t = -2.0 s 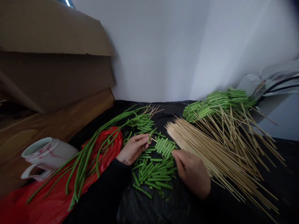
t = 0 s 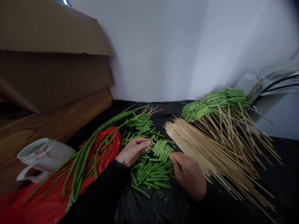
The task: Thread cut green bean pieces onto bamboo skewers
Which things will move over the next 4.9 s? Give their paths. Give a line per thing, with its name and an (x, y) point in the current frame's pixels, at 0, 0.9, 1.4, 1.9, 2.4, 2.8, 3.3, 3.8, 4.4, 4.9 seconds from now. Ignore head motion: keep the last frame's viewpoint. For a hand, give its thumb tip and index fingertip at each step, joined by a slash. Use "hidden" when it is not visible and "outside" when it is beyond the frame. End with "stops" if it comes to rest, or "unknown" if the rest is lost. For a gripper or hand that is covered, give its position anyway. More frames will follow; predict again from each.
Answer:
left hand: (152, 142)/(152, 142) (134, 139)/(140, 136) (137, 140)/(140, 140) (141, 138)/(141, 138) (137, 142)/(138, 139) (134, 141)/(137, 139) (143, 145)/(142, 146) (146, 138)/(147, 136) (148, 139)/(147, 137) (147, 140)/(147, 138)
right hand: (173, 158)/(169, 163) (174, 154)/(169, 155) (174, 155)/(169, 156) (174, 154)/(169, 156) (174, 154)/(169, 156) (174, 154)/(169, 155) (175, 154)/(169, 155) (174, 155)/(168, 157) (174, 155)/(168, 158) (174, 156)/(169, 160)

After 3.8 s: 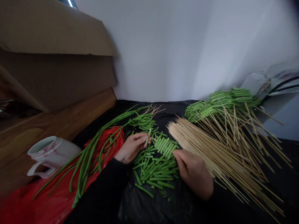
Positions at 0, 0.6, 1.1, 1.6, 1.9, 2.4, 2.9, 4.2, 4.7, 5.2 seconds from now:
cut green bean piece: (149, 137) (151, 137) (152, 137) (153, 137) (154, 138) (155, 140) hidden hidden hidden hidden
left hand: (150, 137)/(150, 136) (151, 139)/(150, 136) (151, 140)/(150, 138) (153, 140)/(152, 138) (153, 142)/(152, 141) (155, 143)/(154, 142) (152, 143)/(151, 144) (151, 138)/(151, 136) (151, 139)/(151, 137) (153, 140)/(152, 139)

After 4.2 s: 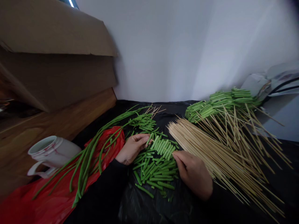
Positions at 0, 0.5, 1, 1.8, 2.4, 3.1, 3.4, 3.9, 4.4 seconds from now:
bamboo skewer full of green bean pieces: (164, 147) (164, 148) (164, 149) (164, 149) (163, 149) (163, 148) (163, 148) (159, 142) (139, 120)
left hand: (151, 138)/(152, 136) (151, 139)/(151, 137) (153, 140)/(152, 139) (153, 142)/(152, 141) (152, 143)/(151, 141) (152, 143)/(151, 143) (153, 144)/(151, 146) (149, 140)/(146, 143) (132, 125)/(128, 127)
right hand: (178, 156)/(171, 158) (177, 157)/(171, 159) (176, 157)/(171, 160) (177, 158)/(171, 159) (176, 158)/(171, 160) (178, 156)/(172, 157) (179, 155)/(175, 153) (182, 151)/(180, 140) (182, 152)/(176, 142)

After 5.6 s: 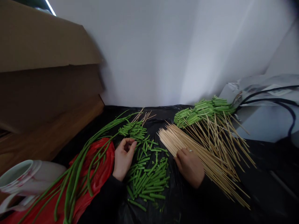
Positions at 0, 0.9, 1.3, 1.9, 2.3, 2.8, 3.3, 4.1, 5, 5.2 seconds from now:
bamboo skewer: hidden (155, 151) (156, 158) (169, 143) (168, 145) (159, 144) (160, 147) (159, 150) (159, 152) (158, 152)
left hand: (137, 142)/(135, 141) (133, 142)/(139, 143) (149, 153)/(149, 151) (156, 143)/(158, 144) (156, 152)/(157, 153) (153, 154)/(155, 153) (148, 145)/(149, 141) (148, 146)/(149, 143) (150, 150)/(149, 146) (149, 148)/(149, 145)
right hand: (176, 156)/(178, 159) (179, 161)/(170, 154) (168, 162)/(161, 158) (178, 150)/(173, 148) (176, 152)/(172, 151) (166, 150)/(162, 149) (169, 154)/(163, 148) (168, 156)/(162, 150) (167, 158)/(160, 154) (166, 157)/(160, 154)

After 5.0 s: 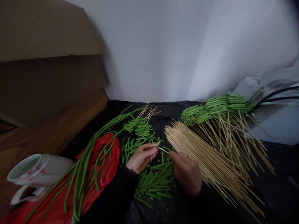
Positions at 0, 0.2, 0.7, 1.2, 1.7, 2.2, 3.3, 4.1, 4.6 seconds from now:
cut green bean piece: (157, 144) (157, 144) (158, 145) (159, 145) (164, 152) (163, 149) (168, 150) stops
cut green bean piece: hidden hidden hidden hidden hidden hidden (147, 142) (152, 139) (153, 140)
left hand: (158, 149)/(157, 145) (157, 147)/(156, 144) (158, 149)/(156, 148) (159, 150)/(157, 148) (164, 155)/(162, 153) (164, 154)/(162, 153) (146, 144)/(148, 140) (153, 143)/(155, 140) (153, 143)/(155, 141)
right hand: (176, 158)/(168, 154) (175, 158)/(168, 154) (176, 159)/(169, 155) (177, 161)/(168, 156) (173, 160)/(166, 158) (173, 160)/(167, 162) (175, 156)/(168, 154) stops

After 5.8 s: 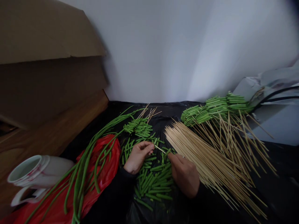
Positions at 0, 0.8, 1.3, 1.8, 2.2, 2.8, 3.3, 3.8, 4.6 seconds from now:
cut green bean piece: (155, 142) (159, 147) (164, 152) (167, 149) (167, 150) (166, 150) (166, 150) (164, 152) (164, 152)
left hand: (156, 145)/(154, 146) (160, 150)/(158, 151) (165, 156)/(162, 157) (147, 141)/(148, 141) (146, 148)/(152, 147) (147, 152)/(146, 154) (151, 144)/(151, 142) (151, 145)/(153, 144) (153, 144)/(154, 143)
right hand: (174, 160)/(167, 157) (174, 162)/(166, 160) (171, 162)/(165, 164) (176, 156)/(170, 155) (176, 158)/(170, 157) (175, 158)/(169, 156) (175, 158)/(169, 156) (173, 159)/(166, 157) (173, 160)/(166, 158)

